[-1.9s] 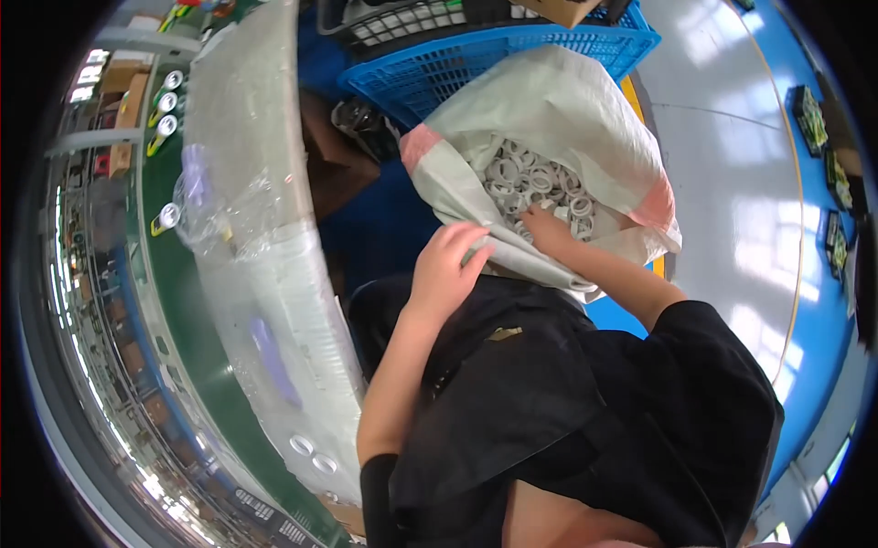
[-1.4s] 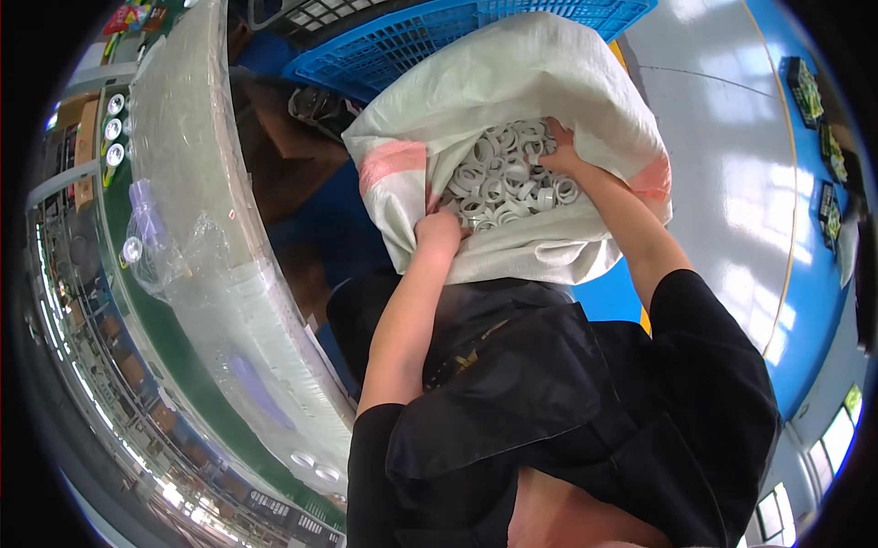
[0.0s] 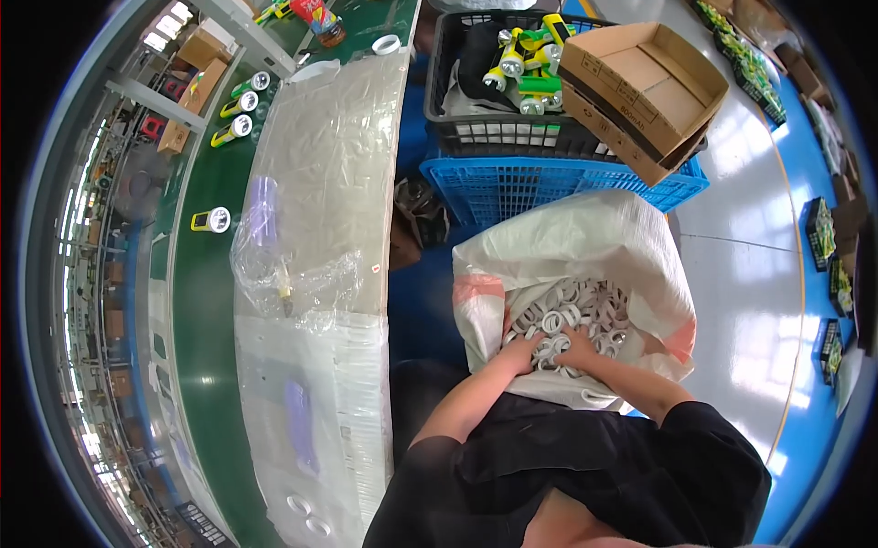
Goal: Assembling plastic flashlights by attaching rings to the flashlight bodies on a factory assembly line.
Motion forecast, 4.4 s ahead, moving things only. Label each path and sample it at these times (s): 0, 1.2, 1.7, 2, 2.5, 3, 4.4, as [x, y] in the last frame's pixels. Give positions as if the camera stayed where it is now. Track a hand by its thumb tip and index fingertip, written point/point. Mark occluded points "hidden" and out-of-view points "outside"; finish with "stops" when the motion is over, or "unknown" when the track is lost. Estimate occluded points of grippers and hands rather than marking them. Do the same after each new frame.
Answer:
bunch of white plastic rings: [551, 340] [610, 304] [583, 237] [326, 310] [303, 527] [335, 535] [343, 535]
left hand: [534, 369]/[544, 333] [594, 331]/[599, 289] [575, 310]/[548, 250] [340, 408]/[274, 376] outside outside [254, 545]/[245, 543]
right hand: [556, 361]/[563, 330] [615, 329]/[618, 285] [588, 280]/[581, 207] [340, 367]/[279, 313] outside outside [303, 542]/[289, 533]

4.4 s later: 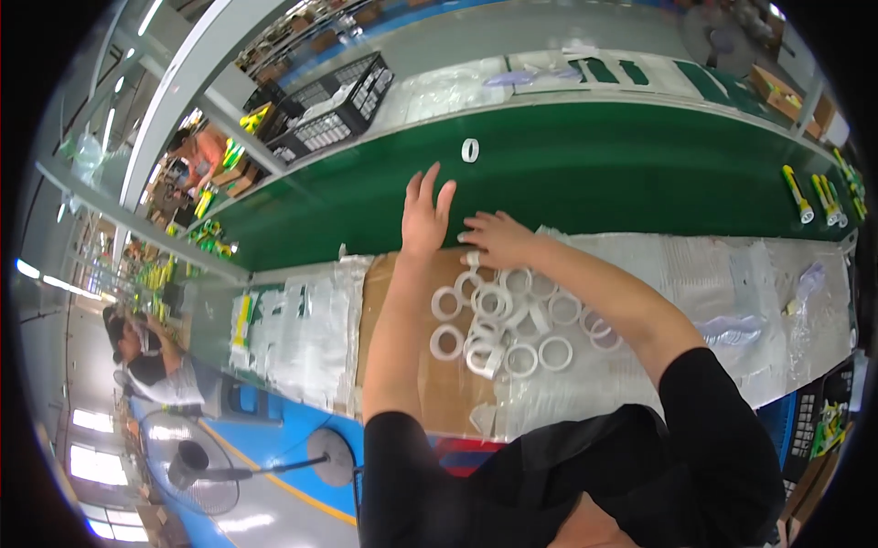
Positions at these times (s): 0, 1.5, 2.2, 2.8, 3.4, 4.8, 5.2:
white plastic ring: [471, 151] [473, 254] hidden hidden hidden hidden hidden
white plastic ring: hidden hidden [629, 305] [680, 316] [700, 322] [736, 328] [636, 310]
white plastic ring: hidden hidden hidden [612, 338] [597, 341] [693, 320] [590, 313]
left hand: [449, 185]/[435, 167] [485, 274]/[477, 273] [539, 286]/[530, 259] [606, 354]/[640, 333] [590, 359]/[605, 332] [686, 340]/[683, 316] [579, 333]/[583, 309]
right hand: [467, 262]/[462, 236] [564, 281]/[558, 254] [628, 323]/[628, 284] [684, 333]/[685, 292] [707, 337]/[706, 298] [727, 345]/[747, 316] [636, 328]/[643, 289]

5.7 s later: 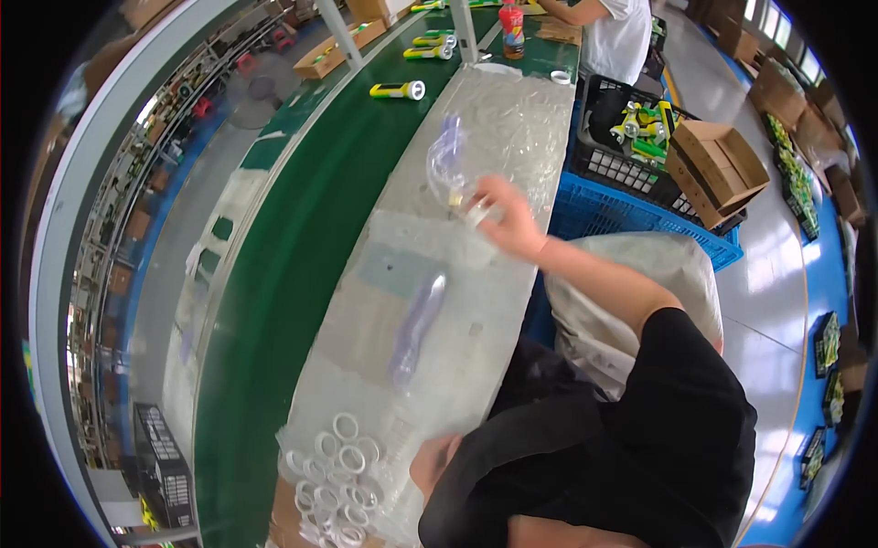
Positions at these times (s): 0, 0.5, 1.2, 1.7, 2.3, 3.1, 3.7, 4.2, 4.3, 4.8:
white plastic ring: [561, 77] [565, 81] [556, 91] [548, 102] [548, 160] [560, 364] [562, 355] [515, 411] [511, 409] [335, 471]
left hand: [459, 438]/[454, 438] [455, 414]/[449, 420] [451, 400]/[445, 405] [464, 425]/[457, 432] [456, 406]/[450, 414] [497, 423]/[492, 425] [501, 467]/[518, 451] [534, 401]/[495, 370] [527, 399]/[503, 371] [336, 458]/[310, 455]
right hand: [471, 214]/[472, 191] [560, 90]/[585, 75] [549, 82]/[530, 73] [551, 117]/[557, 92] [549, 181]/[554, 126] [576, 364]/[556, 343] [568, 353]/[556, 329] [535, 356]/[498, 376] [524, 363]/[492, 376] [603, 308]/[596, 303]

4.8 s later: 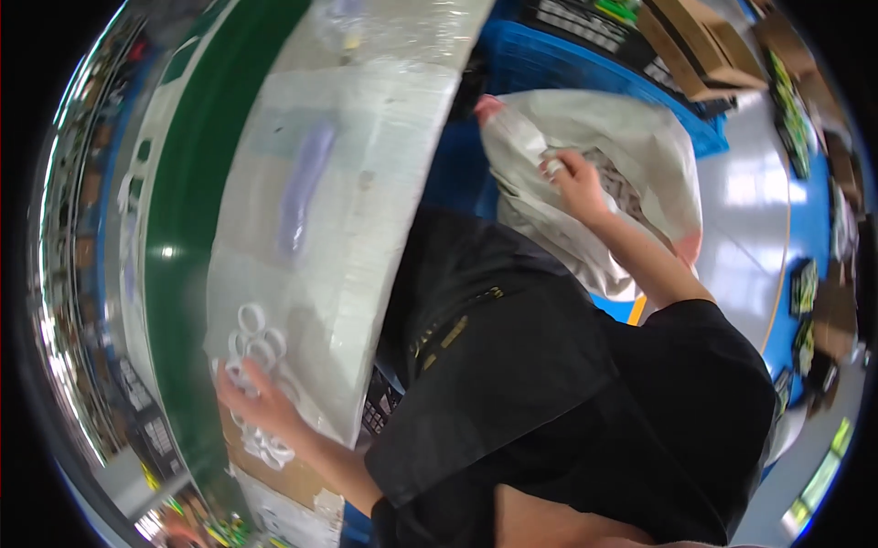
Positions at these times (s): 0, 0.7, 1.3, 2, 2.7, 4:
white plastic ring: [239, 377] [225, 352] hidden hidden hidden hidden
left hand: [244, 361]/[220, 362] [231, 338]/[212, 343] [243, 334]/[220, 333] [518, 225]/[511, 215] [530, 252]/[554, 210] [541, 244]/[545, 219]
right hand: [551, 168]/[544, 163] [605, 195]/[616, 171] [596, 200]/[603, 179] [579, 241]/[585, 213] [560, 253]/[562, 226] [554, 228]/[552, 210]

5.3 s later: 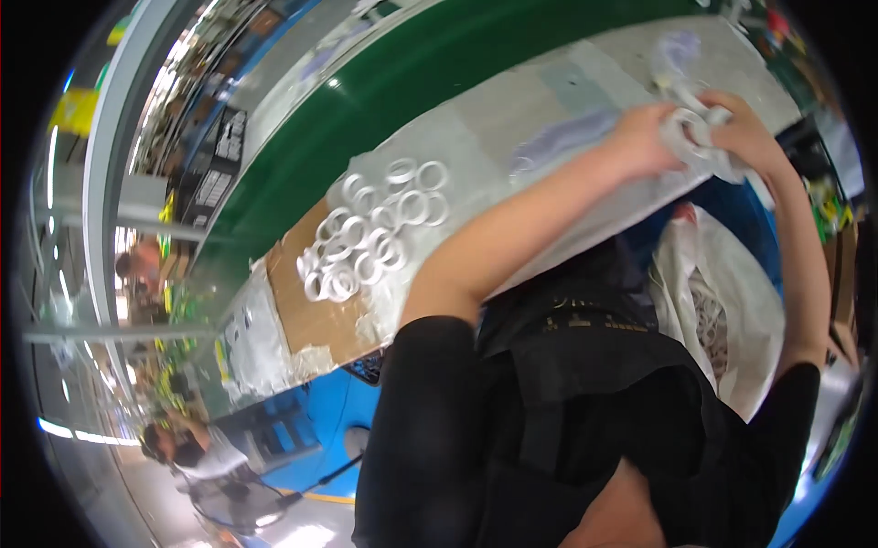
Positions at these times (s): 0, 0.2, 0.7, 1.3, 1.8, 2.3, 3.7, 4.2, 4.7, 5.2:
bunch of white plastic rings: [697, 134] [464, 106] [354, 212] [354, 218] [370, 218] stops
white plastic ring: hidden hidden hidden hidden [351, 141] [379, 132] hidden hidden hidden hidden
left hand: [685, 171]/[680, 121] [468, 152]/[447, 111] [353, 240]/[338, 212] [333, 273]/[324, 229] [324, 215]/[321, 211] [322, 192]/[320, 187] [453, 72]/[456, 61] [685, 53]/[677, 31] [665, 33]/[662, 33] [656, 28]/[654, 31]
right hand: [698, 134]/[688, 107] [463, 113]/[450, 86] [360, 220]/[340, 197] [391, 191]/[360, 199] [371, 147]/[356, 141] [374, 140]/[367, 119] [682, 83]/[687, 72] [681, 73]/[687, 59] [675, 67]/[686, 56] [677, 68]/[682, 52]

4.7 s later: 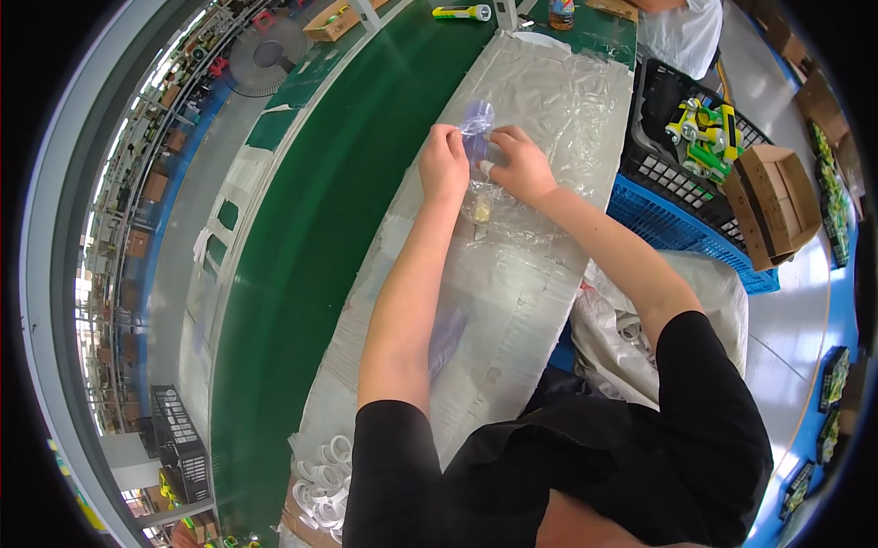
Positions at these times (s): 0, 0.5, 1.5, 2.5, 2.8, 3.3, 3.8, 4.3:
clear plastic bag of lenses: [483, 162] [481, 160] [504, 156] [497, 160] [501, 167] stops
short stack of clear purplish lenses: [477, 147] [475, 147] [510, 141] [540, 134] [491, 256] [461, 279] [461, 286] [470, 280]
left hand: [456, 130]/[453, 131] [445, 131]/[445, 134] [466, 134]/[465, 135] [462, 148]/[445, 138] [474, 327]/[454, 292] [461, 327]/[432, 294] [469, 319]/[443, 297] [477, 331]/[445, 299]
right hand: [487, 164]/[491, 138] [490, 160]/[485, 137] [514, 159]/[508, 130] [543, 156]/[538, 120] [498, 270]/[479, 235] [467, 299]/[448, 265] [468, 294]/[451, 266] [486, 261]/[472, 243]

